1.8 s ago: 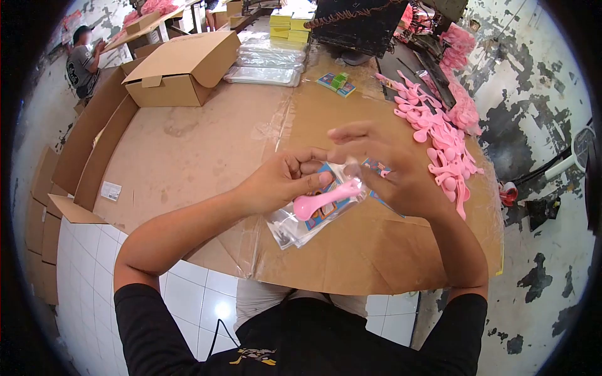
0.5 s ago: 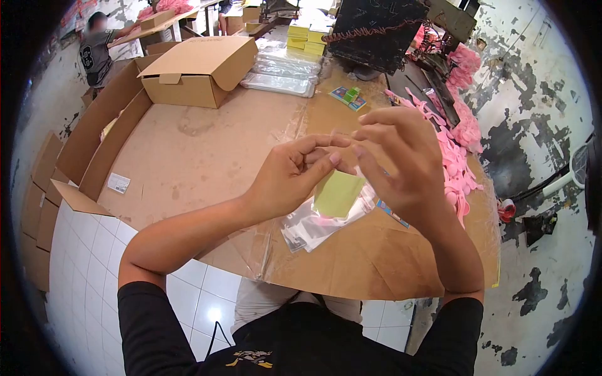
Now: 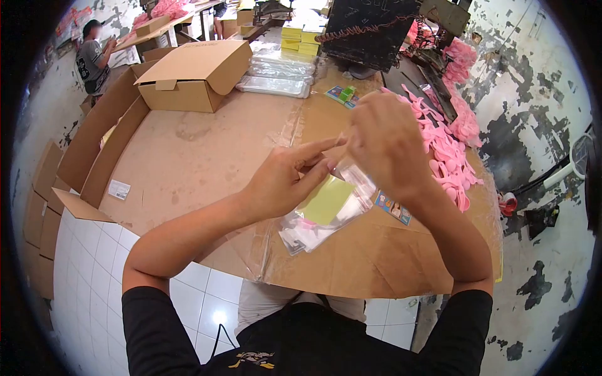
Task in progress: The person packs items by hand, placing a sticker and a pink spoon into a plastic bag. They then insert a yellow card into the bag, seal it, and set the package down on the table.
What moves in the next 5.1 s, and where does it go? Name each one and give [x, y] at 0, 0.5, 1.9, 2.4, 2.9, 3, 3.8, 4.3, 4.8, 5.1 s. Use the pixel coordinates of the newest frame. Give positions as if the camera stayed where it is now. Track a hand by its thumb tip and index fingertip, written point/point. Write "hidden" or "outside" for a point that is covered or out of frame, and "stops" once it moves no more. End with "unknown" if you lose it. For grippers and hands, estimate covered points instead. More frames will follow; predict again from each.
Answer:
clear packet with pink spoon and yellow-backed card: [326, 199] [336, 198] [340, 194] [339, 193] [340, 189] [340, 185] [228, 57] hidden hidden hidden
left hand: [328, 167]/[339, 144] [329, 160]/[338, 138] [329, 169]/[334, 167] [325, 161]/[334, 166] [326, 166]/[334, 162] [326, 163]/[334, 158] [196, 60]/[205, 60] [272, 108]/[273, 100] [335, 200]/[340, 176] [330, 199]/[335, 181]
right hand: [364, 130]/[366, 117] [506, 161]/[510, 143] [356, 170]/[349, 167] [357, 171]/[350, 170] [355, 172]/[351, 159] [353, 175]/[351, 155] [348, 182]/[347, 170] [349, 186]/[349, 172] stops

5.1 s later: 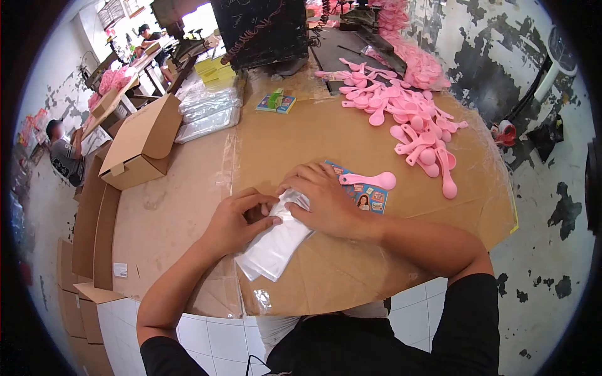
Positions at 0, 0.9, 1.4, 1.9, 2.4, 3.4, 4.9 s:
clear plastic bag: [273, 235] [269, 233] [271, 218] [265, 218] [251, 219] [250, 213] [256, 220]
blue picture card with yellow back: [367, 197] [367, 197] [367, 197] [360, 192] [292, 251] [277, 194] [245, 229]
pink plastic spoon: [370, 180] [351, 183] [365, 173] [357, 160] [357, 160] hidden [311, 170]
left hand: [277, 223]/[276, 204] [270, 214]/[266, 208] [261, 203]/[264, 190] [266, 206]/[264, 201] [260, 205]/[261, 204] [260, 206]/[256, 180] [261, 210]/[258, 180]
right hand: [293, 205]/[286, 192] [356, 182]/[349, 165] [374, 170]/[377, 164] [368, 189]/[370, 174] [309, 240]/[298, 229] [296, 179]/[284, 164] [308, 140]/[306, 126]

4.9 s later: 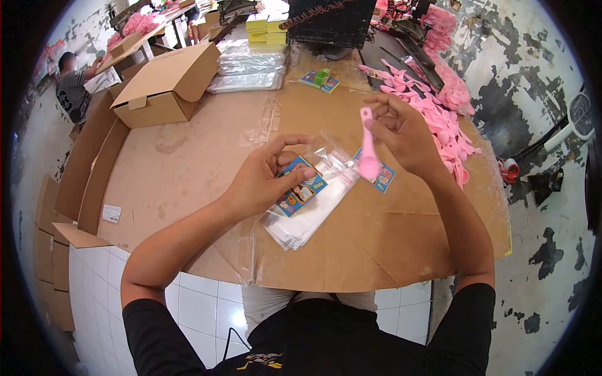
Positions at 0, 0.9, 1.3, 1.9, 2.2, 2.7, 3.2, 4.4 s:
clear plastic bag: [305, 180] [300, 186] [305, 184] [313, 170] [299, 190] [295, 198] [299, 182] [311, 178]
blue picture card with yellow back: [298, 186] [287, 194] [292, 191] [292, 179] [284, 197] [282, 205] [298, 186] [312, 176]
pink plastic spoon: [369, 147] [298, 188] [299, 185] [296, 164] [296, 178] [297, 198] [297, 216] [313, 207]
left hand: [312, 172]/[311, 144] [308, 166]/[314, 147] [303, 163]/[314, 141] [304, 179]/[311, 137] [296, 158]/[306, 130] [300, 165]/[305, 136] [292, 148]/[299, 126] [297, 154]/[304, 153]
right hand: [369, 120]/[367, 108] [339, 142]/[324, 130] [335, 146]/[324, 141] [328, 131]/[326, 124] [317, 123]/[315, 108] [317, 121]/[313, 111] [505, 143]/[505, 129] [325, 154]/[319, 148]

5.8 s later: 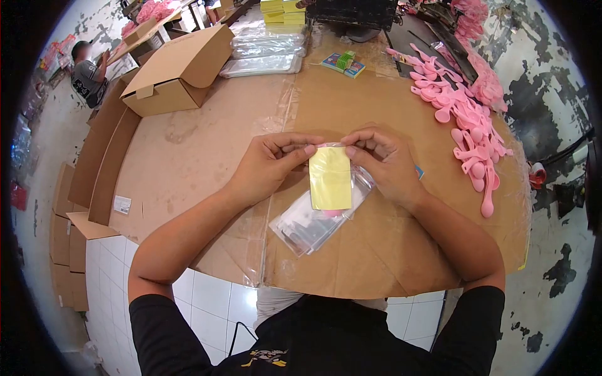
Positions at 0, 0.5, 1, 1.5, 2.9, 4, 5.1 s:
clear plastic bag: [330, 179] [329, 166] [130, 49] hidden hidden hidden hidden
blue picture card with yellow back: [330, 179] [329, 167] [128, 50] hidden hidden hidden hidden
pink plastic spoon: [331, 212] [327, 200] [140, 40] hidden hidden hidden hidden
clear plastic bag: hidden hidden [316, 211] [316, 211] [308, 207] [302, 199] [302, 177]
blue picture card with yellow back: [420, 173] [420, 173] [420, 173] [420, 173] [420, 173] [420, 173] [403, 169]
left hand: [312, 150]/[321, 144] [312, 150]/[320, 139] [105, 80]/[120, 69] [277, 114]/[281, 101] [321, 180]/[322, 172] [325, 177]/[328, 150] [316, 154]/[320, 157]
right hand: [348, 153]/[343, 140] [347, 160]/[348, 122] [342, 162]/[338, 138] [341, 171]/[337, 156] [346, 169]/[342, 153] [347, 159]/[342, 140] [414, 175]/[415, 158]

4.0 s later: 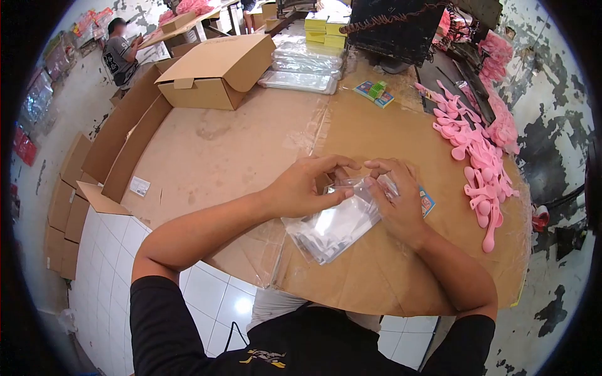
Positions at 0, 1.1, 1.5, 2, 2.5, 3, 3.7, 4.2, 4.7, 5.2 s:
clear plastic bag: [327, 211] [330, 191] [339, 199] [342, 199] [339, 195] [352, 197] [352, 191] stops
blue picture card with yellow back: [426, 201] [417, 199] [398, 186] [382, 170] [378, 188] [353, 196] [346, 202] stops
pile of pink plastic spoons: [474, 152] [474, 152] [474, 152] [474, 152] [474, 152] [474, 152] [472, 152] [456, 161] [445, 183] [445, 183]
left hand: [350, 195]/[355, 171] [345, 174]/[347, 177] [349, 178]/[352, 180] [348, 179]/[351, 182] [349, 184]/[352, 186] [351, 187]/[357, 182] [352, 182]/[358, 178] [351, 180]/[353, 177] stops
right hand: [371, 182]/[370, 164] [427, 205]/[429, 189] [414, 179]/[411, 167] [402, 162]/[397, 147] [396, 181]/[387, 168] [385, 185]/[381, 173] [479, 133]/[479, 125] [455, 169]/[455, 152] [514, 187]/[516, 176] [547, 174]/[535, 176]

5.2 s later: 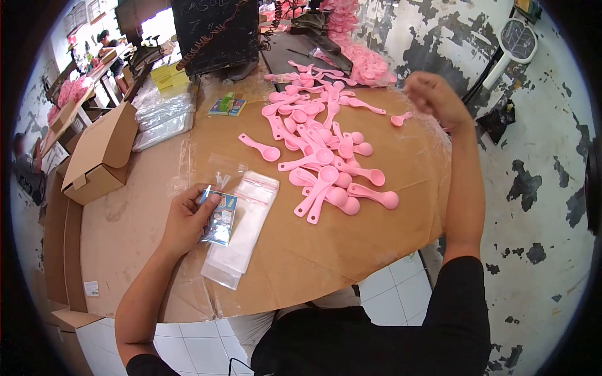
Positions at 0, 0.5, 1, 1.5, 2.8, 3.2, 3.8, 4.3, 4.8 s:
clear plastic bag: [219, 207] [220, 208] [221, 209] [221, 209] [217, 211] [220, 211] [218, 219] [203, 194] [200, 230]
blue picture card with yellow back: [217, 217] [218, 219] [219, 218] [220, 219] [214, 217] [217, 219] [215, 229] [204, 199] [201, 233]
pink plastic spoon: [401, 118] [401, 118] [403, 119] [410, 111] [180, 191] [182, 192] [186, 233] hidden hidden
left hand: [218, 197]/[221, 195] [219, 197]/[223, 194] [219, 198]/[223, 195] [219, 198]/[223, 195] [216, 201]/[223, 194] [219, 203]/[226, 193] [212, 214]/[230, 201] [203, 210]/[203, 174] [194, 199]/[190, 170]
right hand: [414, 80]/[404, 89] [458, 107]/[462, 97] [411, 118]/[405, 112] [423, 109]/[423, 104] [252, 148]/[248, 145] [237, 153]/[234, 148] [222, 163]/[196, 151] [199, 170]/[195, 161] [187, 179]/[171, 173]

